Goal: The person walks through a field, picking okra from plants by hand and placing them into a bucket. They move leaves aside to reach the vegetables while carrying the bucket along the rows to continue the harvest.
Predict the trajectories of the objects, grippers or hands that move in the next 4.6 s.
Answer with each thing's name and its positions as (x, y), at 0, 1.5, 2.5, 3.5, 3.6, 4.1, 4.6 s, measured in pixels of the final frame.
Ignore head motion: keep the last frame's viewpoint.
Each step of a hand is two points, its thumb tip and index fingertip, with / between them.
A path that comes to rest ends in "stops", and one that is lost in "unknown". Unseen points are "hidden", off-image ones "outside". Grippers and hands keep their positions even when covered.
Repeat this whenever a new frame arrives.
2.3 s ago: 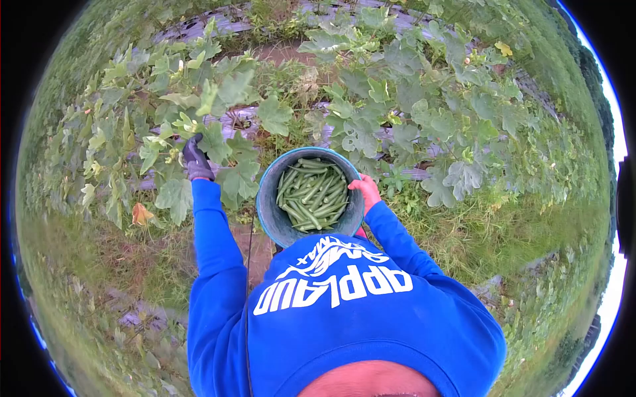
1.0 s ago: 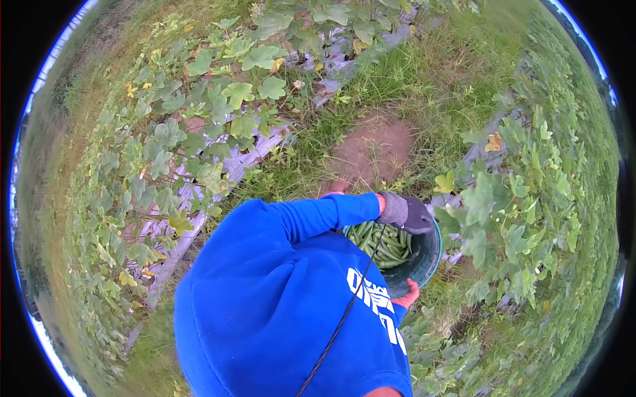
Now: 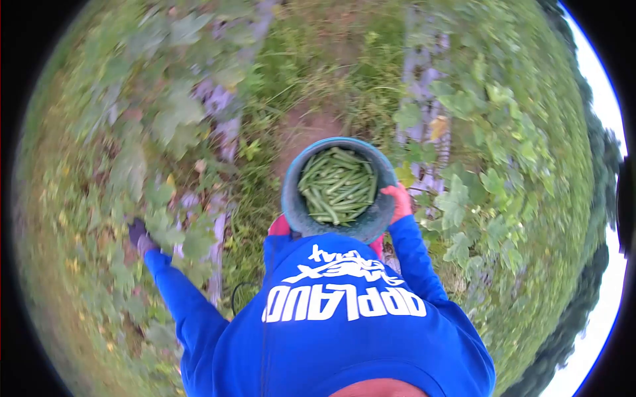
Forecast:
blue bucket of okra: (339, 192) (400, 74) outside (394, 2) (391, 1) outside outside
okra pod with pale tip: hidden (409, 15) outside outside hidden hidden hidden
left hand: (136, 216)/(130, 223) (407, 14)/(406, 20) outside outside outside outside outside
right hand: (386, 191)/(385, 181) (439, 83)/(433, 83) outside/(394, 1) (419, 8)/(416, 9) (416, 6)/(413, 7) outside outside

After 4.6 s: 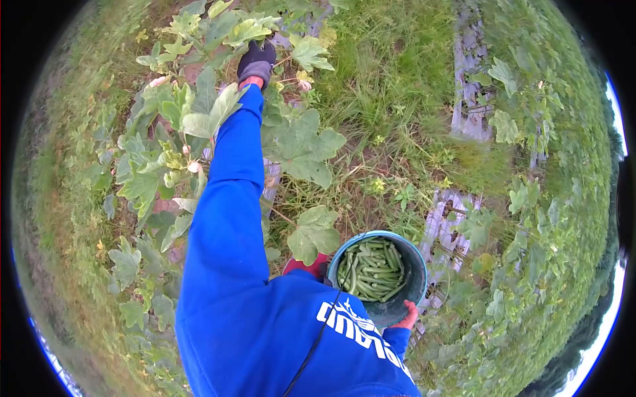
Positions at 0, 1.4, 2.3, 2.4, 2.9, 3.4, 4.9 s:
blue bucket of okra: (378, 277) (378, 299) (387, 309) (397, 302) (414, 291) (415, 292) (431, 243)
left hand: (271, 45)/(257, 44) (267, 192)/(268, 200) (402, 301)/(399, 298) (416, 293)/(411, 289) (498, 275)/(491, 274) (542, 236)/(535, 227) (492, 231)/(483, 232)
right hand: (408, 305)/(408, 300) (395, 322)/(402, 317) (398, 331)/(404, 326) (407, 326)/(411, 321) (415, 321)/(418, 314) (415, 322)/(418, 316) (446, 279)/(446, 273)

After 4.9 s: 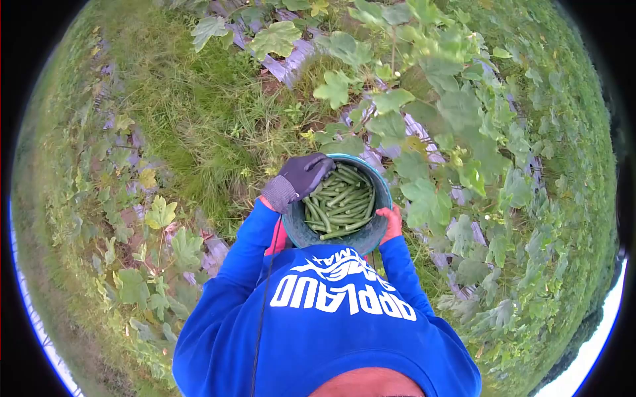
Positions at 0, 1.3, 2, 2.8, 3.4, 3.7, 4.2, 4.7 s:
blue bucket of okra: (337, 205) (212, 110) (171, 89) (115, 81) (115, 63) (123, 47) (128, 27) (115, 25)
left hand: (327, 163)/(331, 167) (162, 102)/(173, 103) (127, 84)/(136, 82) (95, 89)/(102, 88) (94, 69)/(101, 67) (101, 48)/(106, 46) (109, 28)/(113, 27) (73, 48)/(74, 46)
right hand: (381, 209)/(382, 198) (236, 77)/(235, 74) (189, 55)/(190, 56) (122, 59)/(131, 54) (124, 44)/(126, 45) (135, 27)/(136, 27) (139, 10)/(140, 11) (122, 9)/(124, 9)

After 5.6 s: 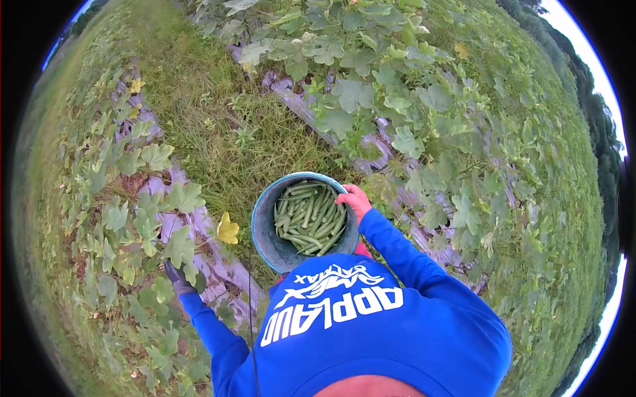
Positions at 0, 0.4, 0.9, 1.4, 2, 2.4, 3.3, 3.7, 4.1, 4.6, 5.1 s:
blue bucket of okra: (305, 222) (281, 173) (264, 137) (224, 116) (179, 92) (179, 84) (197, 56) (185, 53) (171, 50) (158, 42) (179, 29)
green okra pod: hidden (208, 246) (163, 128) hidden hidden hidden hidden hidden hidden hidden hidden
green okra pod: hidden hidden hidden hidden hidden (97, 155) (121, 73) (143, 34) hidden hidden hidden
left hand: (170, 259)/(169, 253) (190, 251)/(196, 251) (176, 121)/(180, 125) (88, 123)/(93, 121) (111, 133)/(109, 140) (102, 152)/(100, 158) (133, 112)/(137, 110) (145, 34)/(146, 37) (150, 40)/(152, 41) (143, 43)/(146, 45) outside
right hand: (338, 199)/(337, 189) (316, 148)/(313, 143) (295, 108)/(291, 108) (247, 91)/(247, 91) (195, 69)/(204, 68) (194, 64)/(203, 63) (216, 40)/(217, 41) (202, 34)/(203, 37) (184, 33)/(186, 36) (168, 30)/(175, 29) (191, 20)/(197, 22)

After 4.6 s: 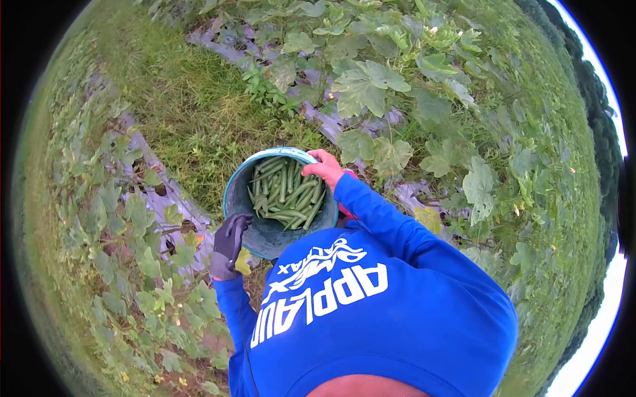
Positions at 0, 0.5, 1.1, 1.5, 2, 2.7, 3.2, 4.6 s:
blue bucket of okra: (280, 202) (302, 145) (341, 134) (328, 126) (287, 114) (177, 96) (164, 72) (130, 47)
left hand: (240, 219)/(249, 218) (333, 52)/(333, 57) (432, 74)/(426, 75) (407, 72)/(412, 77) (345, 72)/(343, 75) (168, 77)/(169, 82) (161, 65)/(164, 70) (119, 47)/(121, 49)
right hand: (305, 172)/(306, 156) (337, 129)/(335, 124) (367, 135)/(366, 135) (365, 128)/(363, 127) (325, 107)/(322, 107) (196, 67)/(198, 65) (179, 49)/(182, 49) (140, 26)/(140, 28)

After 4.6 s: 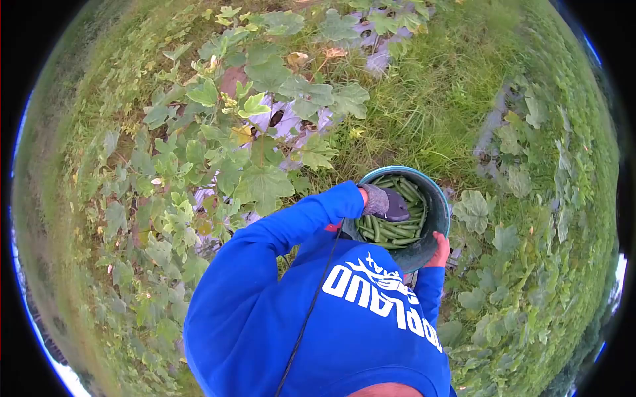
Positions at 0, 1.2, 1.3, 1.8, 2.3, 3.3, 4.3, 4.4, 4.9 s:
blue bucket of okra: (396, 217) (465, 101) (467, 96) (471, 65) (476, 56) (501, 65) (528, 105) (521, 109) (532, 97)
left hand: (389, 213)/(387, 213) (453, 22)/(453, 29) (431, 4)/(430, 10) (390, 5)/(380, 3) (394, 17)/(387, 21) (513, 28)/(513, 29) (566, 105)/(564, 102) (569, 104)/(567, 101) (561, 99)/(561, 97)
right hand: (440, 235)/(436, 234) (495, 117)/(492, 117) (497, 112)/(494, 113) (497, 81)/(497, 86) (499, 73)/(500, 79) (519, 84)/(519, 89) (539, 126)/(535, 126) (532, 131)/(529, 130) (542, 110)/(537, 110)

